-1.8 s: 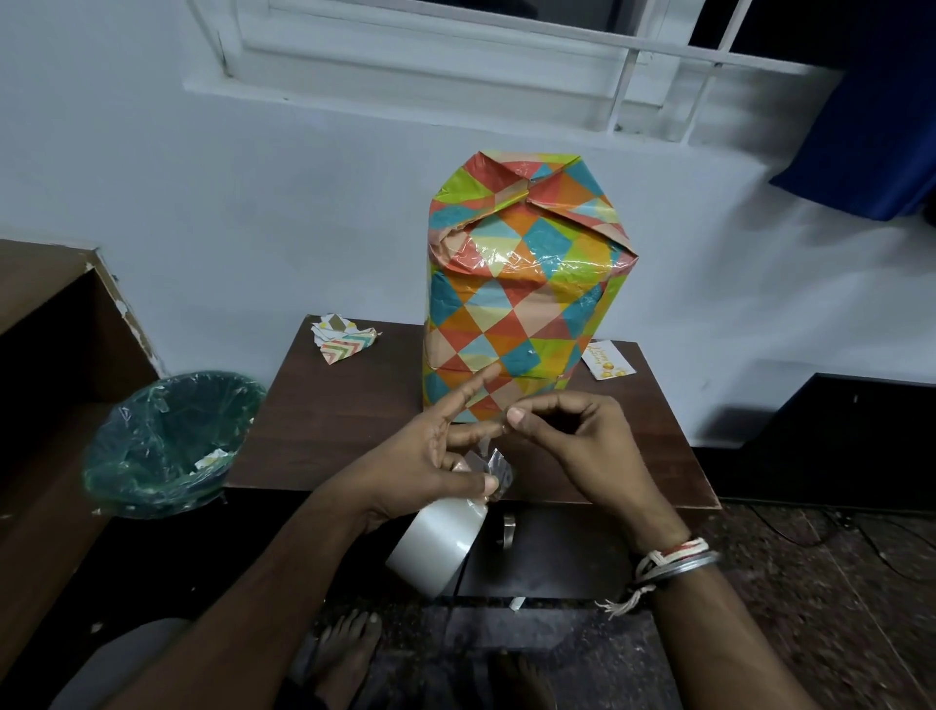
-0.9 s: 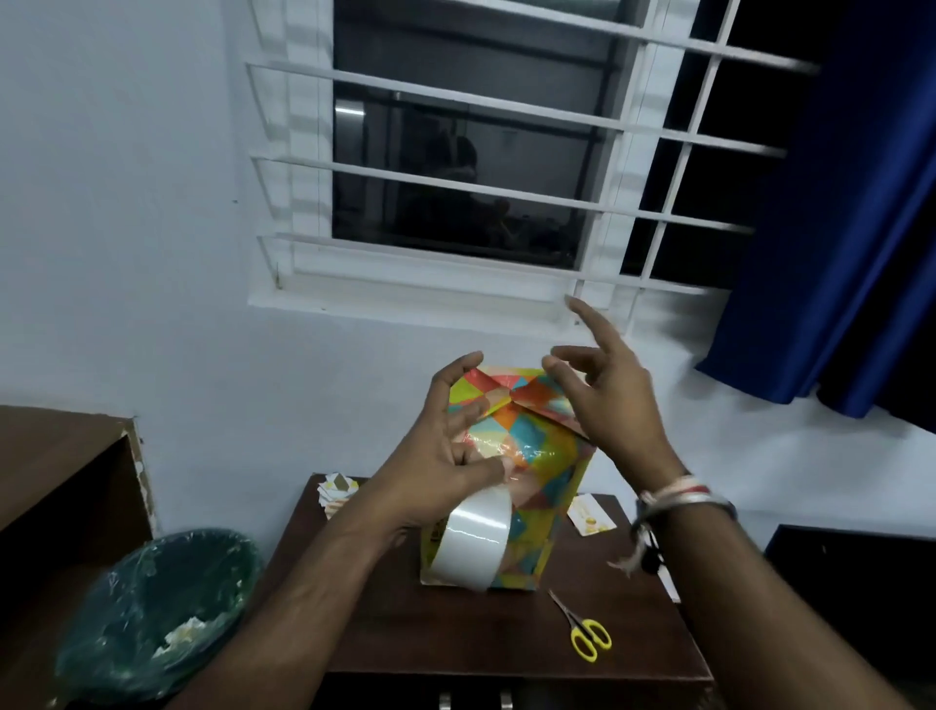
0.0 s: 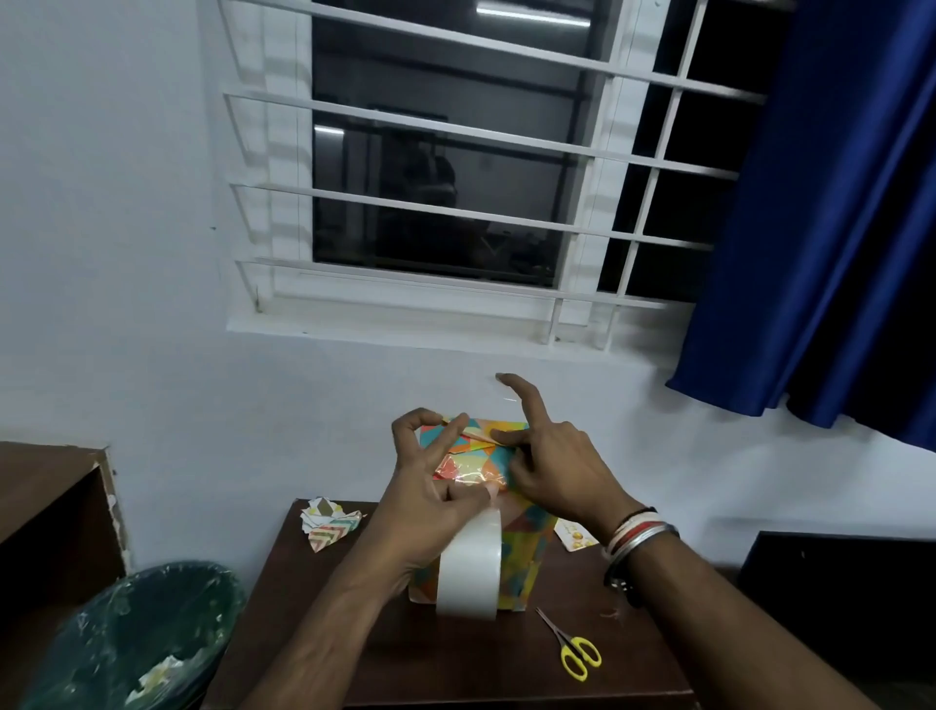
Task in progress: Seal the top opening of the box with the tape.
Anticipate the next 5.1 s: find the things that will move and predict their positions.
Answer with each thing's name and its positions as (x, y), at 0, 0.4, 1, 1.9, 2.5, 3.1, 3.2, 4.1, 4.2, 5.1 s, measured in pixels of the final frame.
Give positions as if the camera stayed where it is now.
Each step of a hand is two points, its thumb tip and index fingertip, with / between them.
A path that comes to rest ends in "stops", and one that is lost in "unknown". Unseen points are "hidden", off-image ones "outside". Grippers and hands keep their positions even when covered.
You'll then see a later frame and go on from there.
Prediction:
roll of clear tape: (469, 567) (473, 578) (472, 584) (473, 595) (472, 577) (459, 631) (457, 654) outside outside outside
left hand: (500, 493)/(464, 415) (510, 508)/(479, 422) (508, 507)/(478, 427) (510, 513)/(479, 430) (506, 507)/(483, 424) (471, 551)/(427, 487) (471, 569)/(431, 508) (489, 652)/(461, 588) (498, 663)/(468, 596) (495, 685)/(466, 565)
right hand: (516, 456)/(498, 375) (514, 410)/(510, 378) (506, 428)/(506, 419) (501, 435)/(547, 422) (497, 448)/(518, 423) (521, 441)/(515, 435) (516, 457)/(513, 452) (481, 615)/(480, 615) (486, 612)/(484, 615) (504, 608)/(508, 607)

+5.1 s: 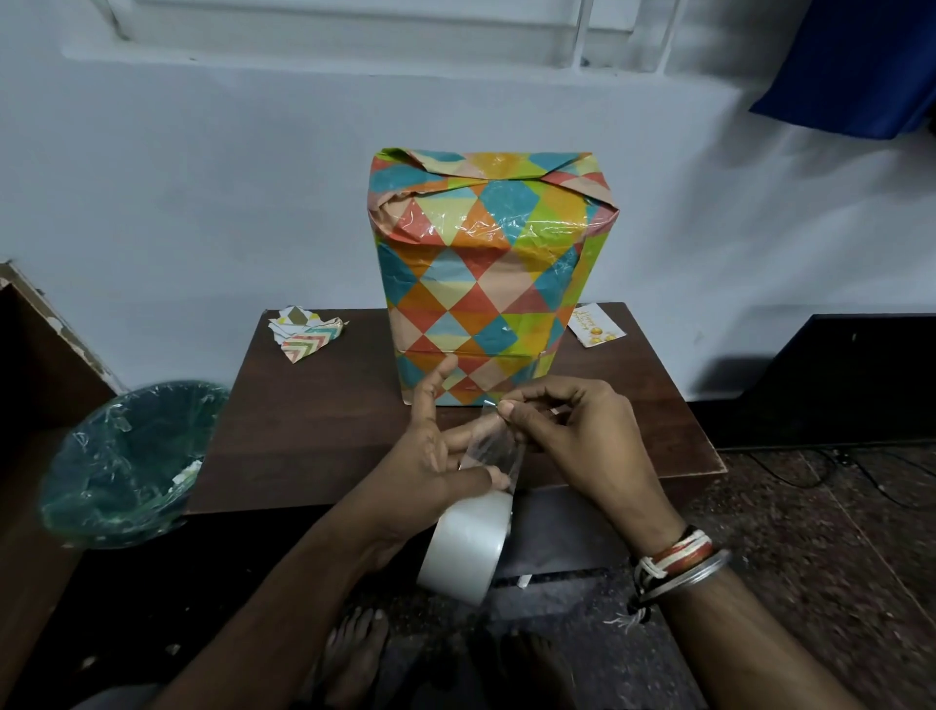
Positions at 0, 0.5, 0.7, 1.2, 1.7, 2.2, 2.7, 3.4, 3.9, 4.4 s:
roll of clear tape: (465, 546) (443, 541) (435, 535) (424, 533) (414, 533) (417, 542) (417, 551) (417, 556) stops
yellow-handled scissors: hidden (581, 439) (583, 442) (534, 476) (557, 479) (555, 494) (548, 498) stops
left hand: (499, 483)/(459, 362) (477, 467)/(467, 370) (468, 461)/(457, 367) (466, 454)/(474, 385) (465, 460)/(471, 374) (475, 468)/(481, 375) (476, 480)/(487, 381) (479, 487)/(487, 377) (480, 491)/(491, 384) (480, 493)/(494, 384)
right hand: (508, 407)/(513, 405) (590, 444)/(598, 432) (588, 449)/(606, 439) (520, 497)/(542, 485) (540, 483)/(534, 507) (546, 504)/(540, 529) (538, 507)/(534, 530) (538, 508)/(530, 524) (532, 508)/(525, 521) (530, 512)/(523, 524)

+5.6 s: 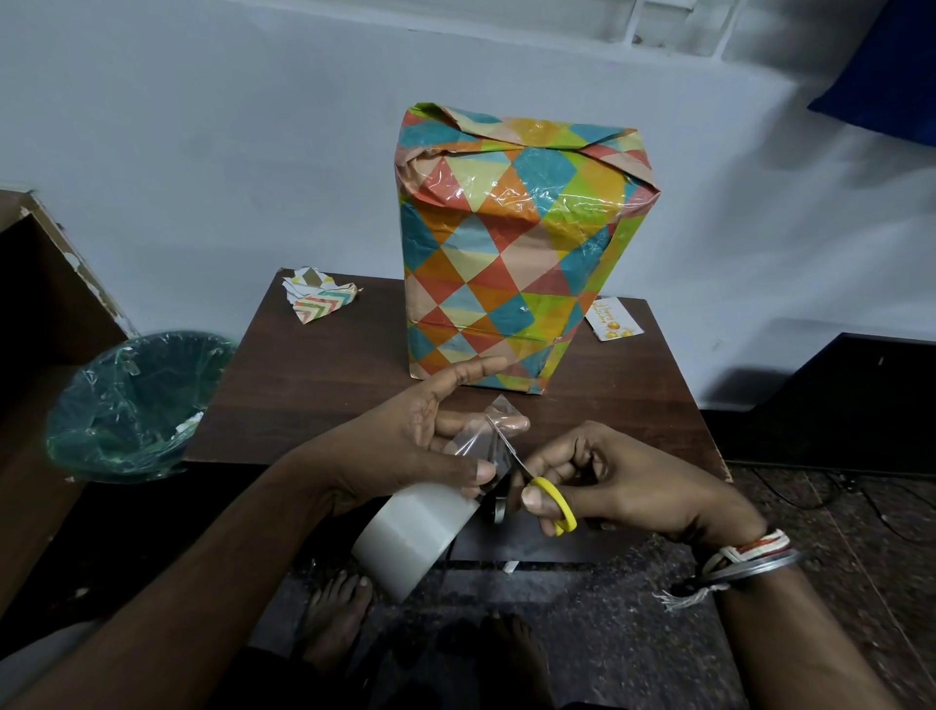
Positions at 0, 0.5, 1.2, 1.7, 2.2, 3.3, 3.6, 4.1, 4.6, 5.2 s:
roll of clear tape: (414, 539) (414, 540) (416, 510) (412, 516) (411, 524) (484, 320) (488, 327) (476, 339) (490, 338) (435, 483)
yellow-handled scissors: (534, 483) (531, 484) (592, 439) hidden hidden (595, 438) stops
left hand: (483, 480)/(509, 372) (480, 482)/(509, 372) (475, 445)/(478, 337) (474, 452)/(488, 334) (483, 457)/(503, 337) (557, 228)/outside (558, 239)/outside (564, 244)/(502, 30) (558, 248)/(513, 45) (492, 395)/(461, 258)
right hand: (522, 494)/(519, 509) (519, 493)/(506, 505) (586, 449)/(611, 445) (520, 380)/(511, 366) (512, 377)/(510, 371) (592, 102)/(685, 52) (575, 129)/(681, 71) (561, 145)/(653, 105) (565, 169)/(631, 110) (537, 232)/(561, 250)

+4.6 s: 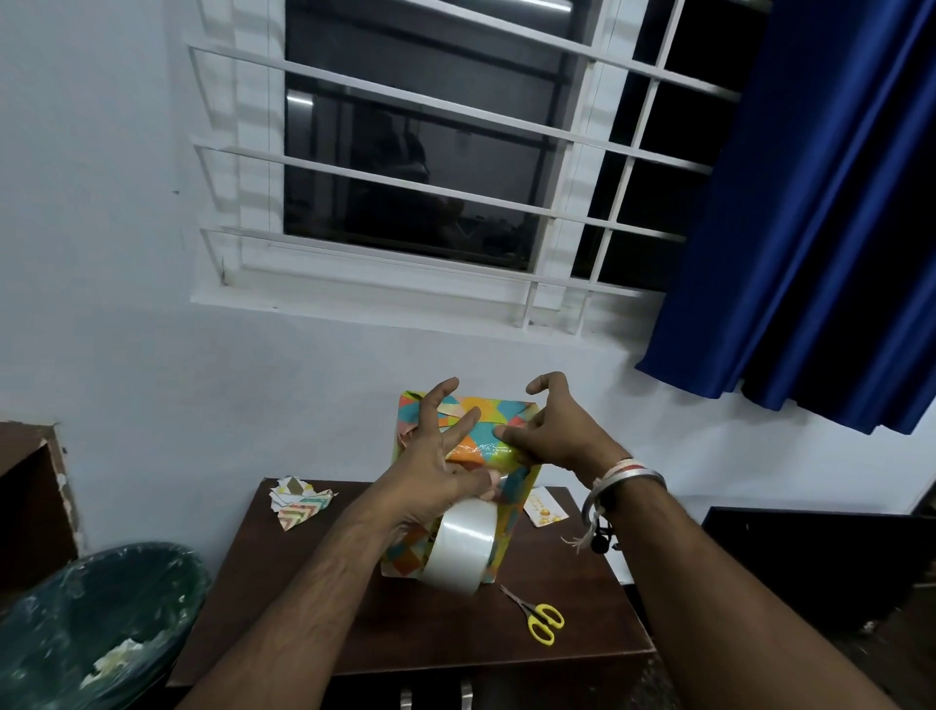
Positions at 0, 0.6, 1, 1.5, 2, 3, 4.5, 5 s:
roll of clear tape: (459, 545) (426, 663) (423, 678) (431, 698) (447, 704) (437, 709) outside outside
yellow-handled scissors: (535, 615) (535, 615) (535, 615) (535, 615) (535, 615) (535, 615) (505, 664) (504, 662)
left hand: (496, 484)/(464, 381) (462, 586)/(438, 491) (456, 605)/(429, 518) (472, 626)/(457, 538) (480, 642)/(468, 551) (471, 644)/(459, 552) (453, 656)/(468, 576) (451, 655)/(469, 576)
right hand: (495, 430)/(527, 396) (483, 476)/(498, 486) (442, 650)/(442, 566) (461, 584)/(459, 585) (473, 577)/(471, 586) (519, 582)/(529, 585) (501, 680)/(499, 702) (500, 685)/(494, 691)

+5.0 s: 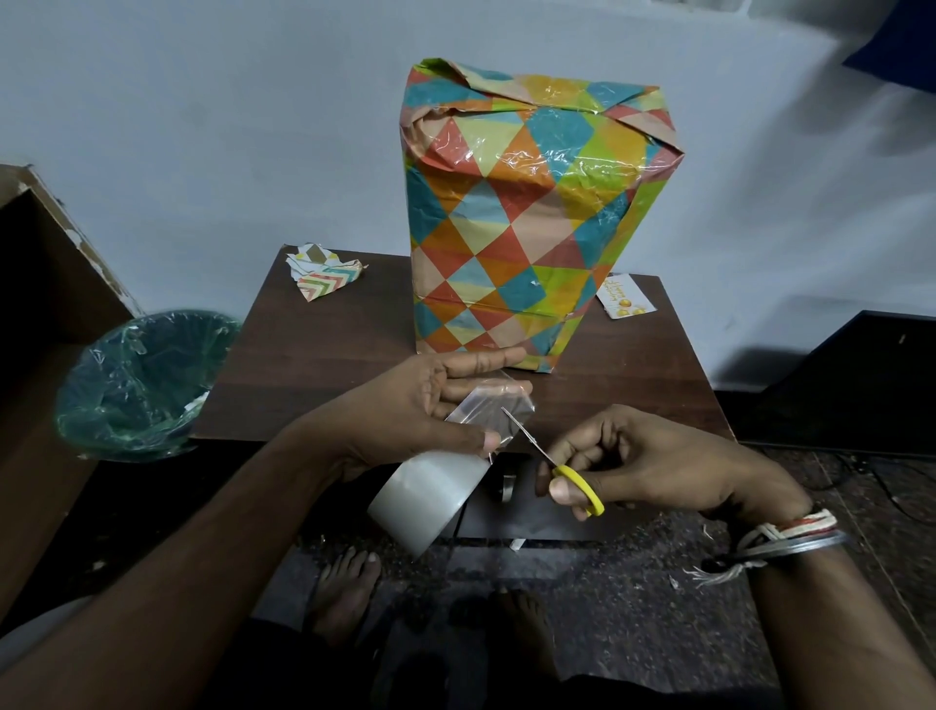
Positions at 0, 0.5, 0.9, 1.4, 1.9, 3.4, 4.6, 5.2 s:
roll of clear tape: (427, 501) (427, 502) (429, 506) (429, 507) (434, 504) (437, 475) (405, 356) (385, 270)
yellow-handled scissors: (557, 468) (554, 461) (554, 460) (551, 459) (549, 456) hidden (611, 417) (611, 417)
small piece of clear tape: hidden hidden hidden hidden (506, 373) (505, 370) (543, 164) hidden
left hand: (487, 446)/(519, 361) (491, 447)/(522, 362) (492, 454)/(524, 362) (495, 449)/(526, 350) (489, 449)/(517, 332) (482, 409)/(503, 311) (463, 249)/(448, 80) (449, 178)/outside
right hand: (548, 489)/(540, 491) (548, 484)/(538, 486) (543, 473)/(533, 482) (541, 475)/(531, 478) (547, 480)/(525, 471) (518, 381)/(538, 352) (557, 148)/(547, 155) (504, 64)/(497, 103)

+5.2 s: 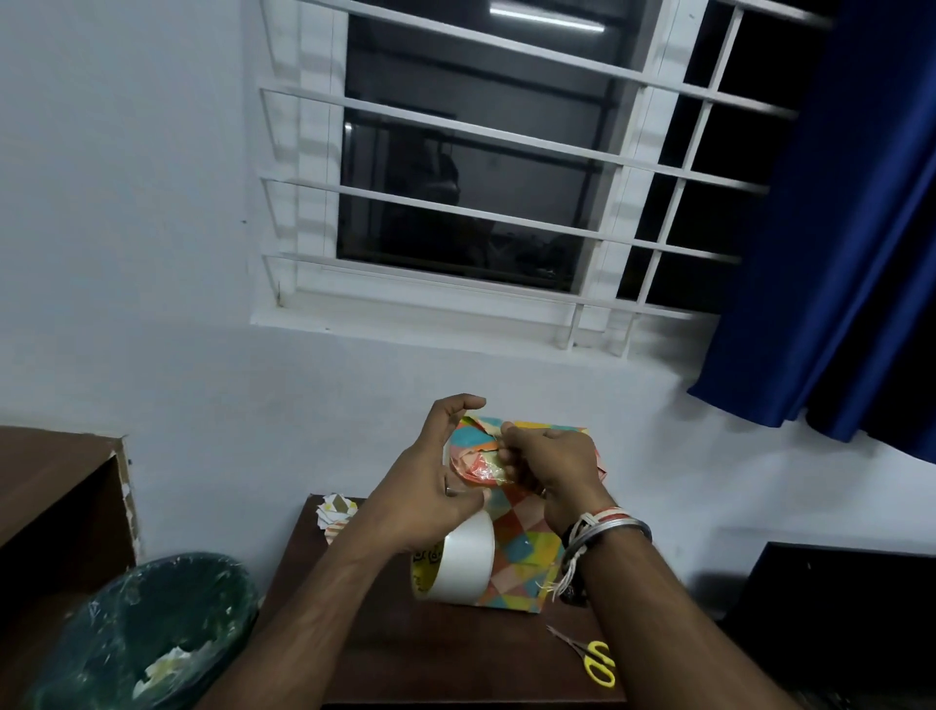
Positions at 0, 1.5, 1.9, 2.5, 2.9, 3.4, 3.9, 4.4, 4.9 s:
box wrapped in colorful diamond paper: (515, 511) (510, 515) (492, 511) (473, 481) (507, 499) (504, 501) (518, 500) stops
roll of clear tape: (453, 558) (443, 574) (397, 629) (442, 672) (451, 672) (453, 666) (470, 689) (484, 707) outside
left hand: (486, 499)/(487, 402) (466, 504)/(426, 418) (424, 556)/(386, 477) (468, 611)/(424, 501) (468, 613)/(448, 515) (464, 607)/(433, 516) (493, 634)/(458, 562) (510, 645)/(486, 577) (525, 654)/(500, 588)
right hand: (505, 428)/(502, 446) (469, 447)/(478, 399) (479, 470)/(452, 410) (525, 577)/(540, 530) (511, 602)/(527, 553) (523, 601)/(555, 534) (522, 590)/(497, 604) (503, 620)/(501, 629) (530, 604)/(524, 600)

